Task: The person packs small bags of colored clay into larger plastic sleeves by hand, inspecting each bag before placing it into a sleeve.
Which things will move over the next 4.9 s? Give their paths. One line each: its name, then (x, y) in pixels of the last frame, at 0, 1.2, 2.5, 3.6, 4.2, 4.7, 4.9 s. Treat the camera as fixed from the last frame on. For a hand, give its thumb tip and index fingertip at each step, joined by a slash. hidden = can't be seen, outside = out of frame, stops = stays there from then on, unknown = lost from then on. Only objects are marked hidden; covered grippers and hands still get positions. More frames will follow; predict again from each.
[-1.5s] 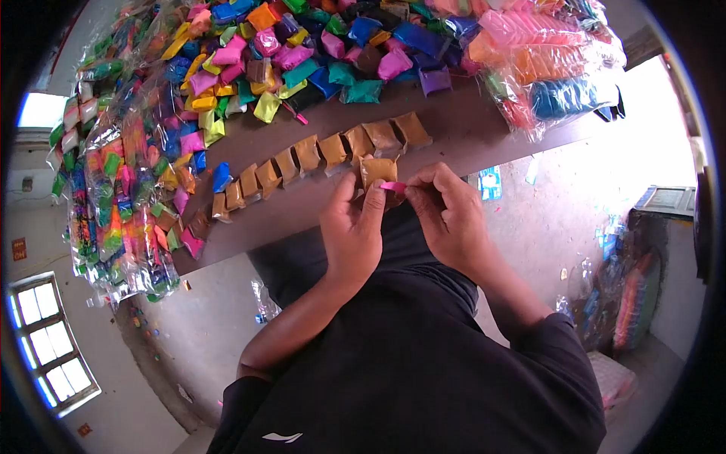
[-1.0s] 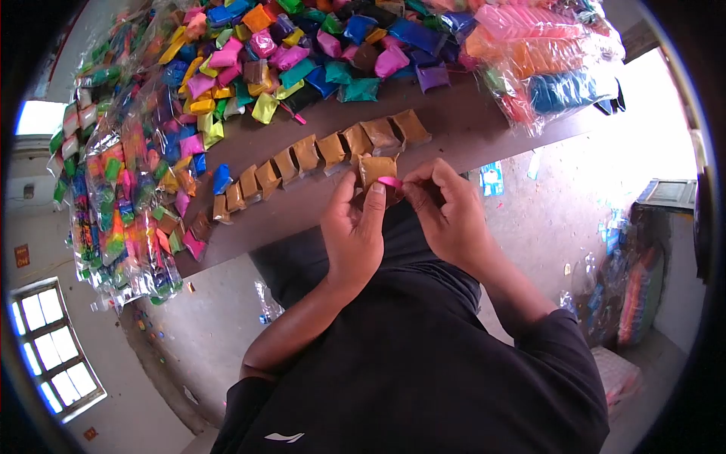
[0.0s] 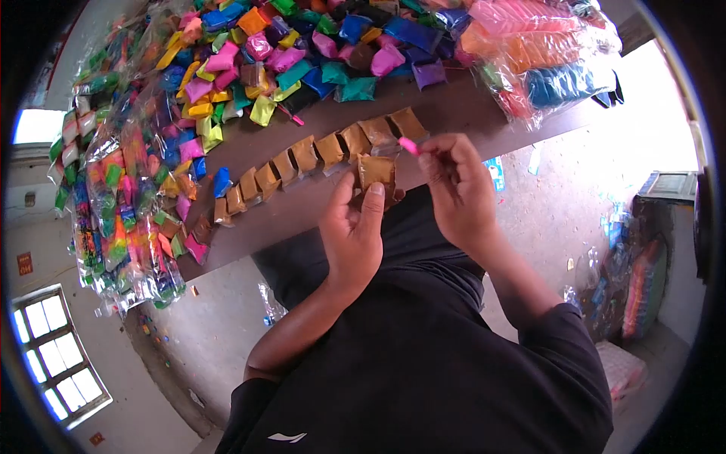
brown clay bag: (377, 171) (384, 178) (433, 115) stops
pink plastic clay tool: (412, 148) (445, 172) hidden (477, 136) (426, 162) (345, 207) (335, 207)
brown clay bag: hidden hidden hidden outside (272, 50) (276, 216) (277, 233)
left hand: (379, 187)/(378, 163) (390, 196)/(371, 162) (418, 144)/(411, 123) outside (253, 58)/(274, 37) (267, 224)/(270, 196) (272, 240)/(276, 215)
right hand: (418, 168)/(422, 160) (414, 180)/(421, 171) (451, 104)/(455, 104) (468, 114)/(472, 132) (463, 116)/(471, 136) (308, 233)/(296, 196) (294, 238)/(291, 210)

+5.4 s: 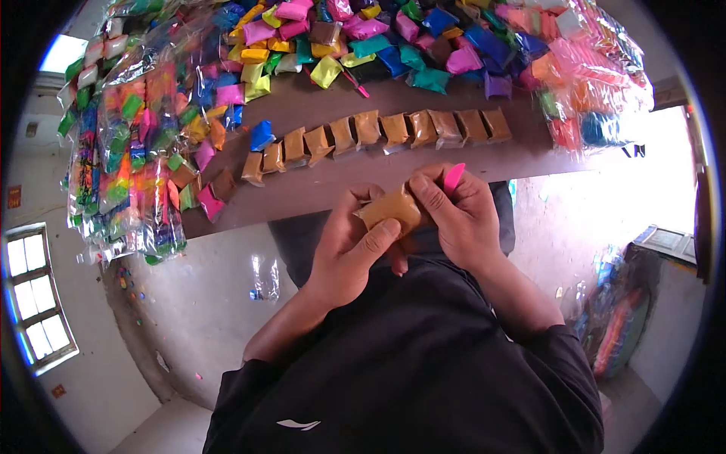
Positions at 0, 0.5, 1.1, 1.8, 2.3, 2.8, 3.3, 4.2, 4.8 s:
pink plastic clay tool: (454, 178) (411, 205) (405, 196) (405, 190) (395, 202) (385, 241) (438, 191) (455, 188) (445, 179)
brown clay bag: (391, 211) (375, 191) (379, 193) (385, 192) (387, 189) (382, 183) (404, 218) (377, 213) (392, 227)
left hand: (389, 222)/(392, 200) (371, 203)/(380, 187) (378, 207)/(382, 184) (373, 211)/(384, 180) (366, 209)/(388, 180) (360, 181)/(385, 184) (390, 212)/(402, 176) (360, 185)/(388, 185) (392, 214)/(387, 198)
right hand: (416, 182)/(407, 183) (420, 219)/(425, 214) (414, 212)/(418, 208) (420, 214)/(424, 199) (416, 218)/(417, 204) (401, 253)/(406, 244) (413, 210)/(401, 219) (439, 194)/(416, 211) (413, 195)/(414, 209)

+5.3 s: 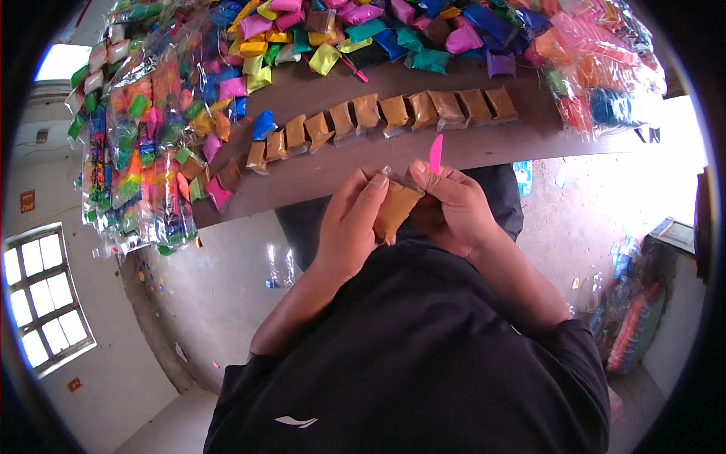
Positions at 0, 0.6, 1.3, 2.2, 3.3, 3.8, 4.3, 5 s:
pink plastic clay tool: (436, 155) (395, 208) hidden (476, 83) stops
brown clay bag: (395, 208) (360, 178) (328, 139) (357, 143) (374, 191) (364, 187) (360, 178) (299, 208)
left hand: (377, 173)/(390, 184) (325, 159)/(343, 156) (297, 136)/(312, 138) (358, 173)/(350, 162) (343, 183)/(351, 169) (354, 201)/(347, 175) (353, 187)/(343, 173) (311, 232)/(294, 205)
right hand: (418, 157)/(409, 184) (386, 220)/(387, 213) (439, 93)/(435, 66) (390, 161)/(392, 151) (396, 197)/(401, 184) (388, 211)/(389, 204) (386, 203)/(386, 169) (346, 210)/(334, 170)

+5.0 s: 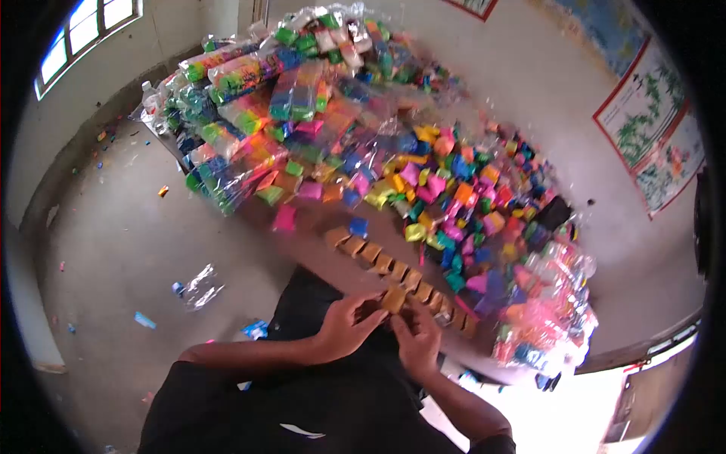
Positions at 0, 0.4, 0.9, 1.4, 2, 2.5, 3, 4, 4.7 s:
brown clay bag: (392, 300) (407, 298) (419, 305) (417, 300) (416, 299) (430, 270) stops
clear plastic sleeve: hidden hidden hidden hidden hidden hidden hidden (498, 131) (468, 81)
stack of clear plastic sleeves: hidden hidden (434, 127) (434, 127) (434, 127) (434, 127) (434, 127) (434, 127) (433, 98)
left hand: (382, 314)/(381, 294) (398, 316)/(402, 293) (413, 316)/(411, 307) (410, 309)/(410, 302) (408, 304)/(410, 299) (406, 247)/(407, 242) (406, 163)/(400, 161) (496, 151)/(512, 124) (464, 43)/(463, 45)
right hand: (397, 318)/(407, 297) (408, 315)/(415, 304) (420, 325)/(433, 316) (423, 317)/(430, 312) (422, 314)/(426, 311) (446, 283)/(444, 277) (458, 291)/(458, 287) (456, 328)/(457, 336) (454, 331)/(456, 337)

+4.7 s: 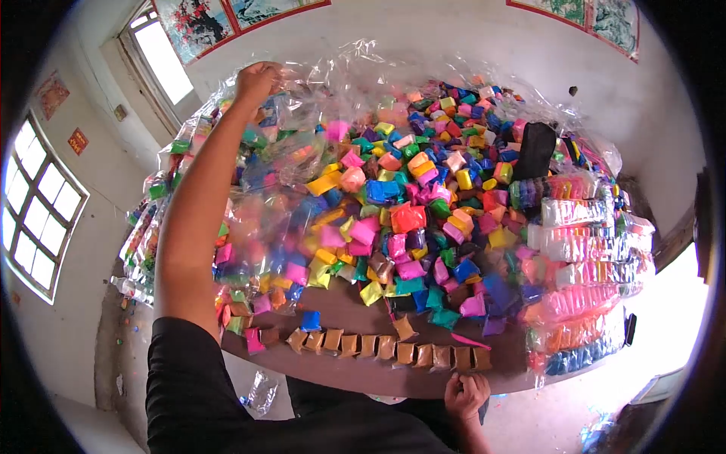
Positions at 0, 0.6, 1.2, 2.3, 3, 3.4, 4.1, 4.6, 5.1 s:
clear plastic sleeve: (318, 96) (336, 85) (290, 108) (190, 148) (161, 234) (269, 330) (379, 364) (378, 371) (382, 384)
stack of clear plastic sleeves: (289, 153) (278, 184) (275, 170) (255, 179) (254, 183) (257, 229) stops
left hand: (276, 67)/(282, 67) (305, 51)/(318, 38) (239, 96)/(245, 99) (181, 178)/(192, 178) (161, 249)/(170, 244) (265, 338)/(273, 328) (307, 319)/(310, 311) (328, 354)/(320, 337) (332, 368)/(326, 367)
right hand: (458, 377)/(461, 383) (388, 275)/(428, 219) (364, 196)/(370, 193) (278, 183)/(294, 167) (277, 152)/(269, 118) (272, 343)/(280, 312) (439, 357)/(434, 356) (445, 363)/(442, 359) (449, 388)/(454, 384)

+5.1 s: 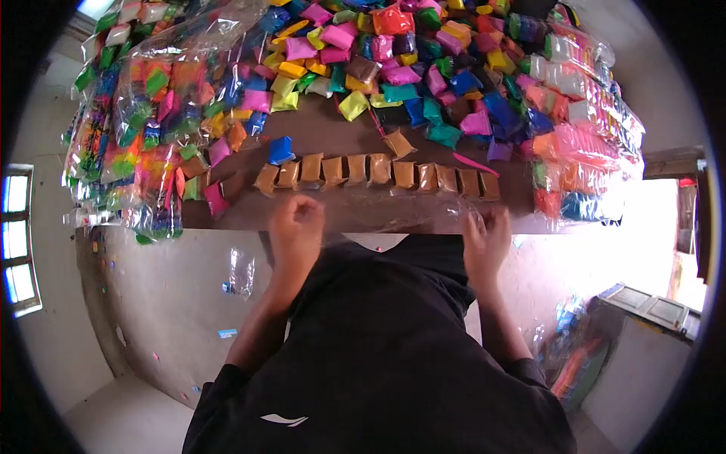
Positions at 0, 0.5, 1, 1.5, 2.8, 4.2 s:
clear plastic sleeve: (386, 216) (387, 248) (373, 223) (350, 221) (183, 185) (219, 204)
left hand: (317, 204)/(310, 204) (348, 232)/(344, 224) (317, 216)/(314, 216) (280, 215)/(272, 226) (191, 240)/(190, 243) (202, 223)/(205, 226)
right hand: (467, 219)/(471, 213) (382, 238)/(363, 220) (421, 230)/(428, 195) (407, 248)/(422, 202) (278, 184)/(260, 171) (279, 181)/(268, 177)

